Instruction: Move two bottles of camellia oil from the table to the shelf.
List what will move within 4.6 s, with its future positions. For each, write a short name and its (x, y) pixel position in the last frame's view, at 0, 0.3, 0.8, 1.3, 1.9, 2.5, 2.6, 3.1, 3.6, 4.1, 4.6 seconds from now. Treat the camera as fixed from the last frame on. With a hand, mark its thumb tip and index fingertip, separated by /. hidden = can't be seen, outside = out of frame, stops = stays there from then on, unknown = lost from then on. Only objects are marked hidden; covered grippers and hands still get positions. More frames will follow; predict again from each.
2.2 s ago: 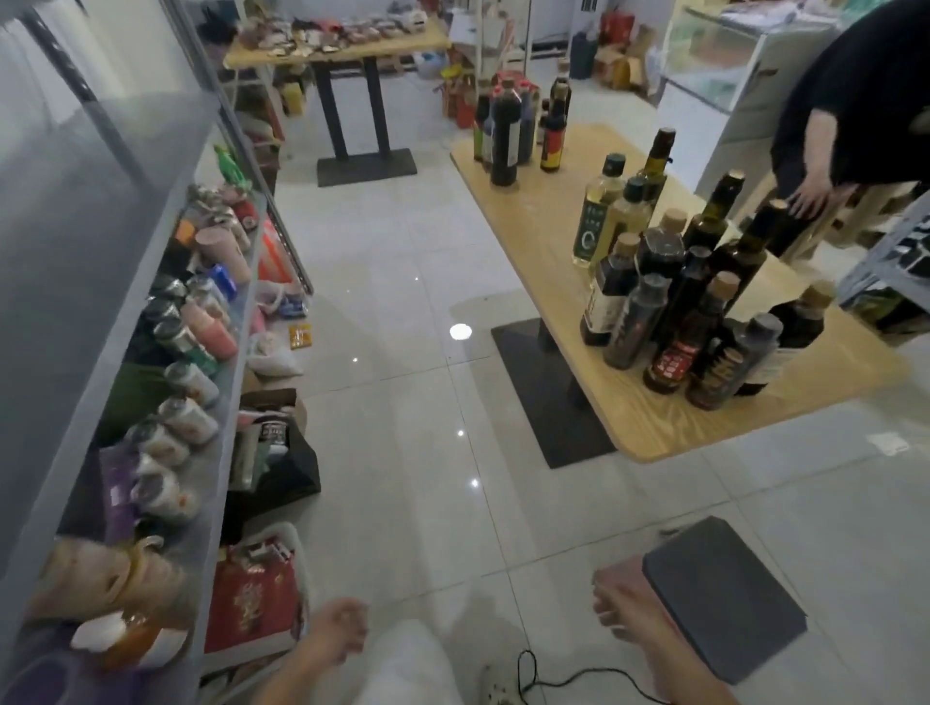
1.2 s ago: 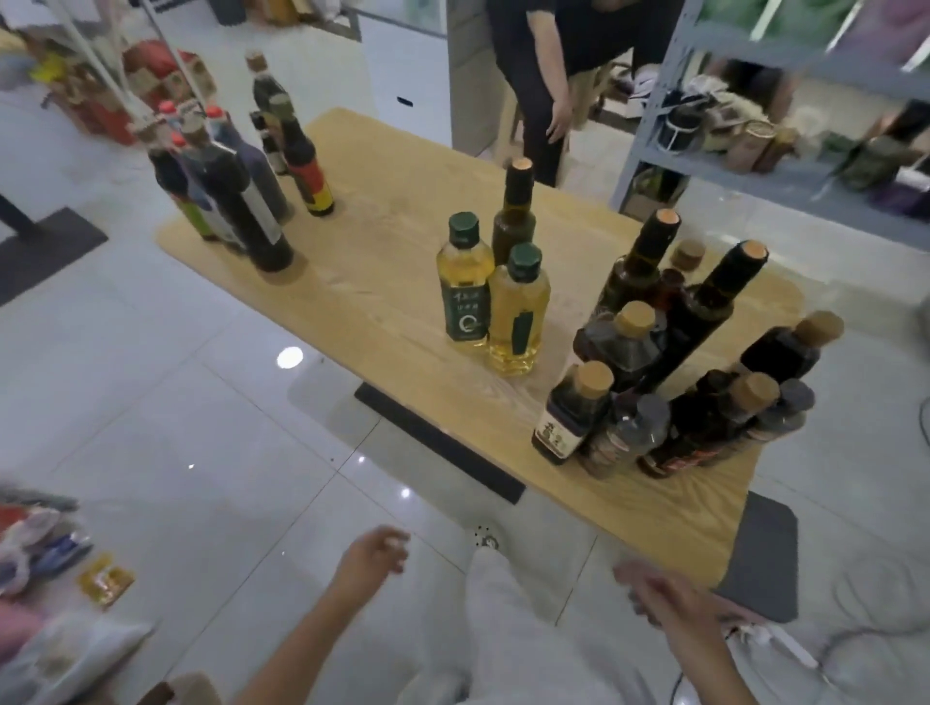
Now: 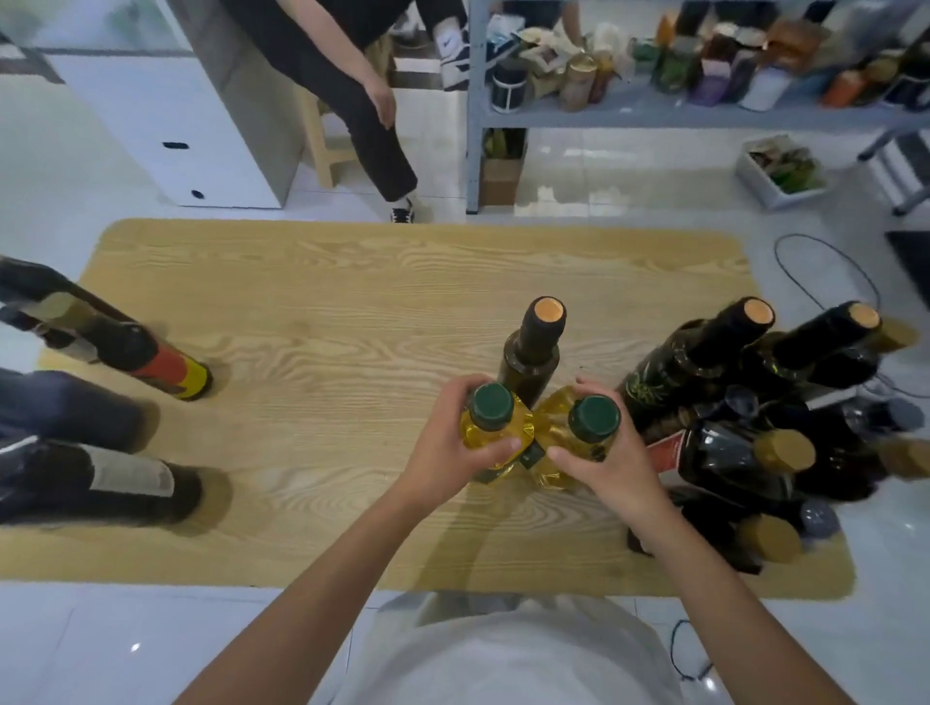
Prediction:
green-label camellia oil bottle: (491, 429) (487, 429) (490, 429) (483, 433) (486, 438) (484, 500) (484, 507) outside hidden hidden hidden
green-label camellia oil bottle: (570, 433) (569, 434) (576, 455) (571, 464) (573, 451) (562, 491) (563, 495) (579, 634) hidden hidden hidden
left hand: (521, 442)/(494, 386) (524, 457)/(455, 404) (515, 472)/(471, 411) (493, 481)/(471, 409) (494, 493)/(483, 406) (493, 523)/(483, 470) (498, 531)/(481, 480) outside/(460, 656) unknown
right hand: (547, 453)/(569, 387) (538, 472)/(583, 383) (592, 459)/(585, 428) (566, 499)/(599, 461) (535, 488)/(579, 436) (548, 510)/(573, 470) (554, 516)/(577, 477) (602, 671)/(570, 601) unknown

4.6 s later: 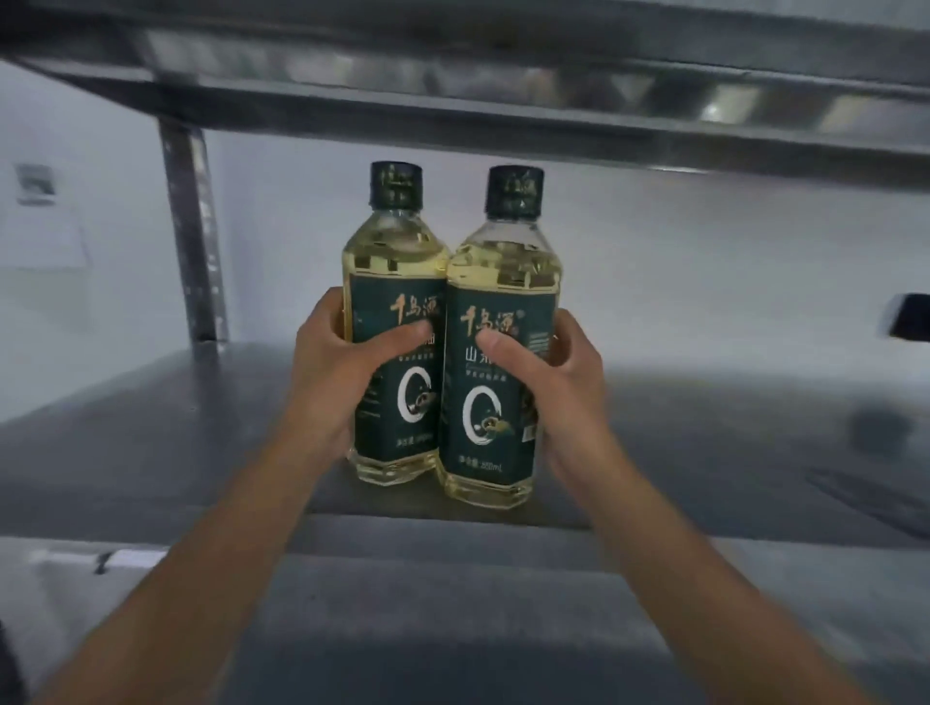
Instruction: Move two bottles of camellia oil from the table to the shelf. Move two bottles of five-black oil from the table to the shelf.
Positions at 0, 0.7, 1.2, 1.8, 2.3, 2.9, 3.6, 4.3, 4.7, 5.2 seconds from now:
green-label camellia oil bottle: (395, 331) (397, 319) (393, 307) stops
green-label camellia oil bottle: (498, 346) (487, 329) stops
cream-label soy sauce bottle: hidden hidden hidden hidden hidden hidden hidden hidden (108, 653) (70, 323)
gray-capped five-black oil bottle: hidden hidden hidden hidden hidden hidden hidden hidden outside (234, 343)
left hand: (429, 333)/(390, 296) (427, 366)/(379, 317) (534, 611)/(479, 519) outside unknown
right hand: (476, 345)/(507, 315) (466, 357)/(504, 324) (576, 570)/(583, 512) outside unknown

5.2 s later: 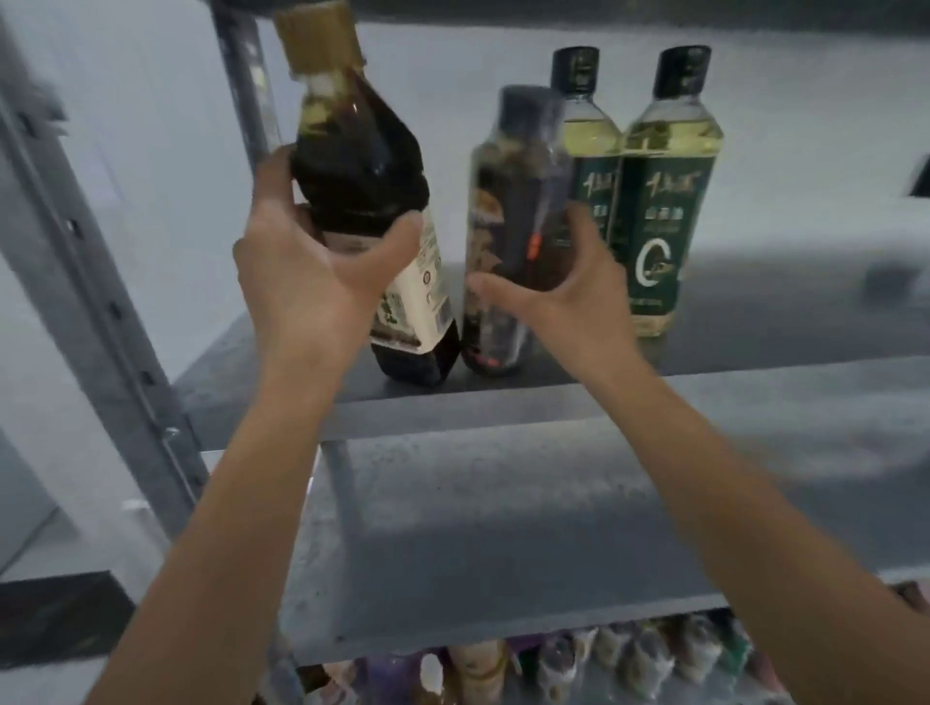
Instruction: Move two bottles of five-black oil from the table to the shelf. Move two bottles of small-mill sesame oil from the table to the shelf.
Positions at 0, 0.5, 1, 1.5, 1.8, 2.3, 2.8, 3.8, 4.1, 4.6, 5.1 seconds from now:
cream-label soy sauce bottle: (378, 225) (409, 219) stops
gray-capped five-black oil bottle: (511, 233) (487, 232) (487, 223) stops
left hand: (417, 202)/(339, 156) (443, 252)/(380, 184) (425, 382)/(378, 327) outside/(600, 681) outside unknown
right hand: (466, 277)/(526, 207) (464, 326)/(512, 251) (509, 345)/(531, 346) outside outside unknown

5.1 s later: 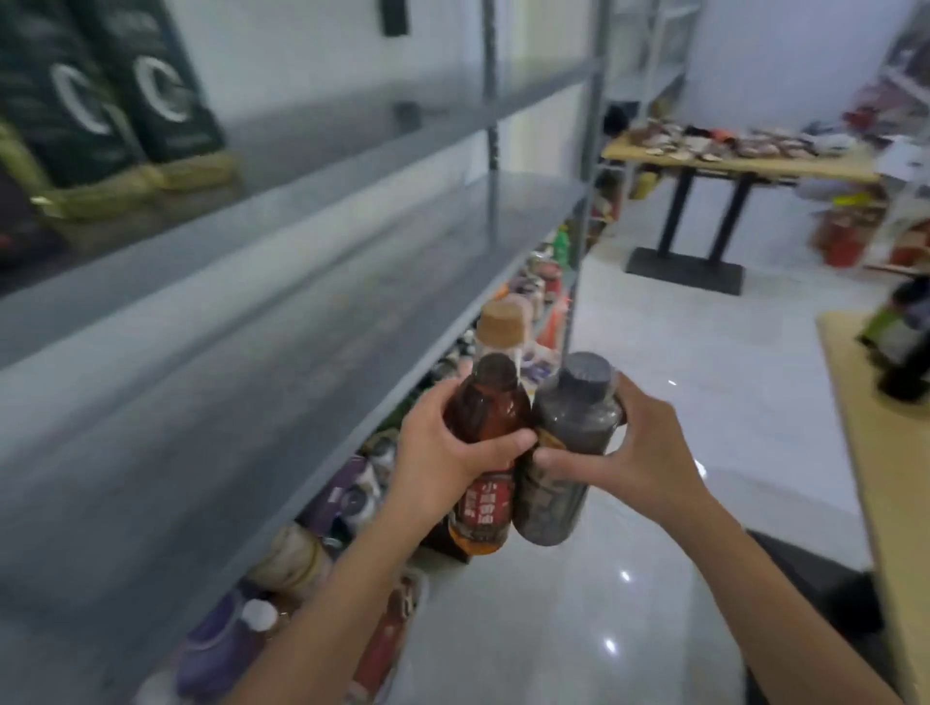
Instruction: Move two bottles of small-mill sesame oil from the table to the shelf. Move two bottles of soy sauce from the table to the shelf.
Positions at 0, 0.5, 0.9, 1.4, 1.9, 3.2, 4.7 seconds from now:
red-label sesame oil bottle: (487, 436) (38, 141) outside outside (39, 39) hidden hidden
gray-capped five-black oil bottle: (567, 448) (279, 173) outside (151, 39) (155, 48) hidden hidden
left hand: (535, 442)/(500, 401) (69, 94)/(9, 60) outside (88, 18)/outside (161, 168)/(23, 121) (721, 687)/(722, 605) outside
right hand: (534, 459)/(560, 387) (236, 133)/(264, 99) outside (138, 58)/(161, 51) (196, 161)/(204, 125) outside outside

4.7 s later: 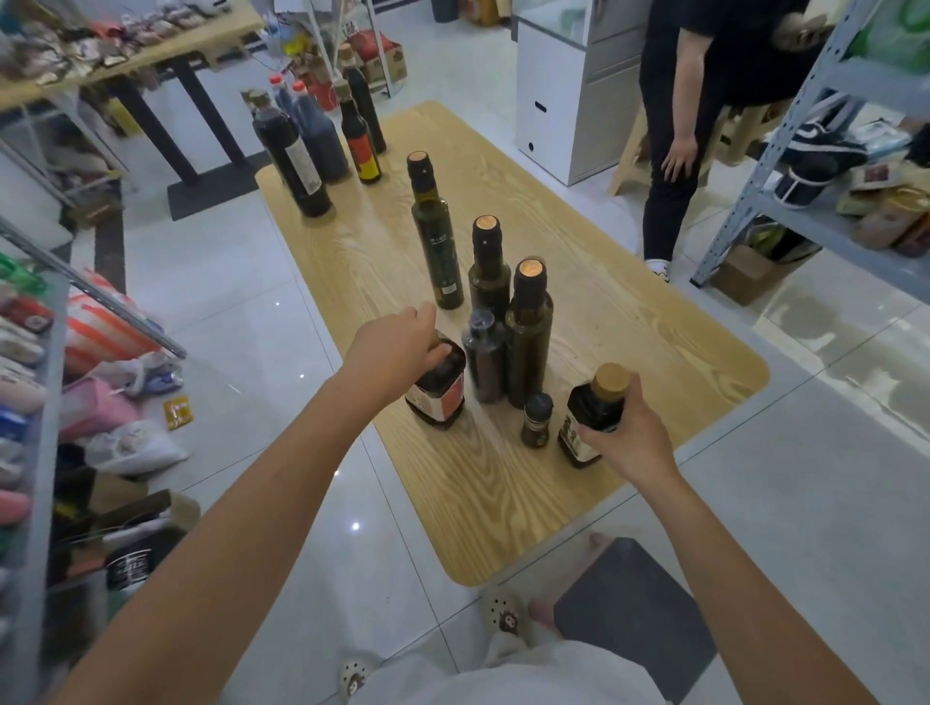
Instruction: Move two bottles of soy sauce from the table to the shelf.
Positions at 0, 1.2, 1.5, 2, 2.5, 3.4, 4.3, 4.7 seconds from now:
large red-and-white-label soy sauce bottle: (437, 381) (418, 416) (393, 422) (73, 474) outside hidden hidden hidden
cream-label soy sauce bottle: (593, 417) (470, 425) (449, 429) (122, 437) outside hidden hidden hidden
left hand: (450, 335)/(426, 321) (427, 443)/(423, 373) (410, 445)/(396, 377) (105, 468)/(46, 413) outside unknown
right hand: (574, 424)/(612, 374) (477, 457)/(477, 398) (459, 459)/(460, 408) (169, 455)/(156, 398) outside unknown

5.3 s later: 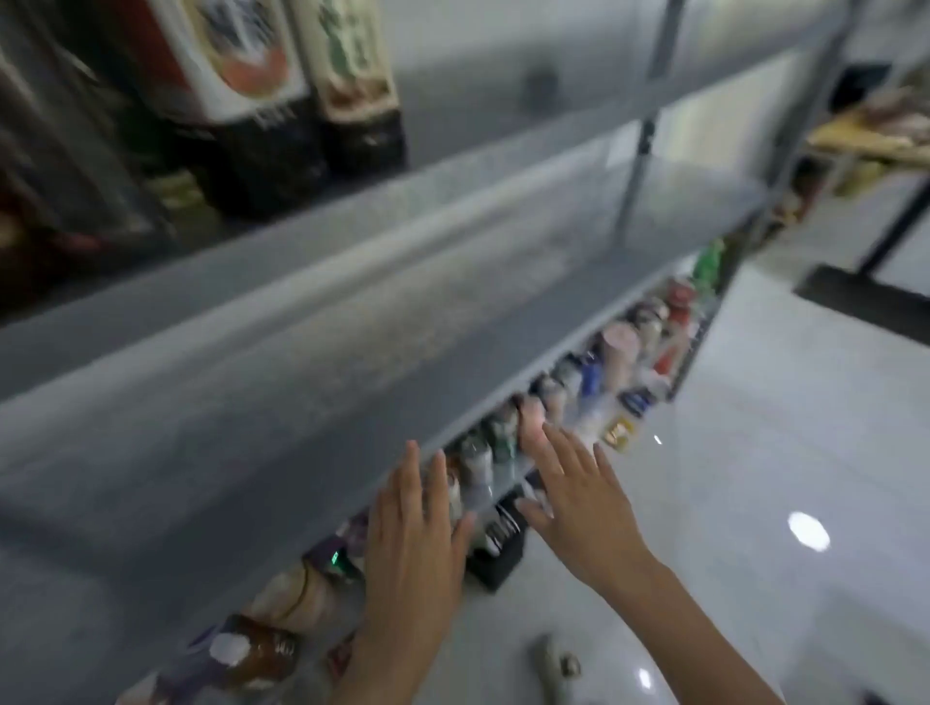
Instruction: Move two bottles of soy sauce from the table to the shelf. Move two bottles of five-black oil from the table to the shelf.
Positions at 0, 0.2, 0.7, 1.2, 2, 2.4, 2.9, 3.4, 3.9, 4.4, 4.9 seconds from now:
gray-capped five-black oil bottle: hidden hidden hidden hidden hidden hidden outside (764, 625) (508, 243) outside outside
small black-capped amber oil bottle: hidden hidden hidden hidden hidden hidden outside outside (658, 301) outside (502, 14)
left hand: (468, 530)/(432, 472) (514, 636)/(488, 568) outside outside unknown
right hand: (518, 496)/(529, 440) (608, 612)/(627, 586) outside unknown

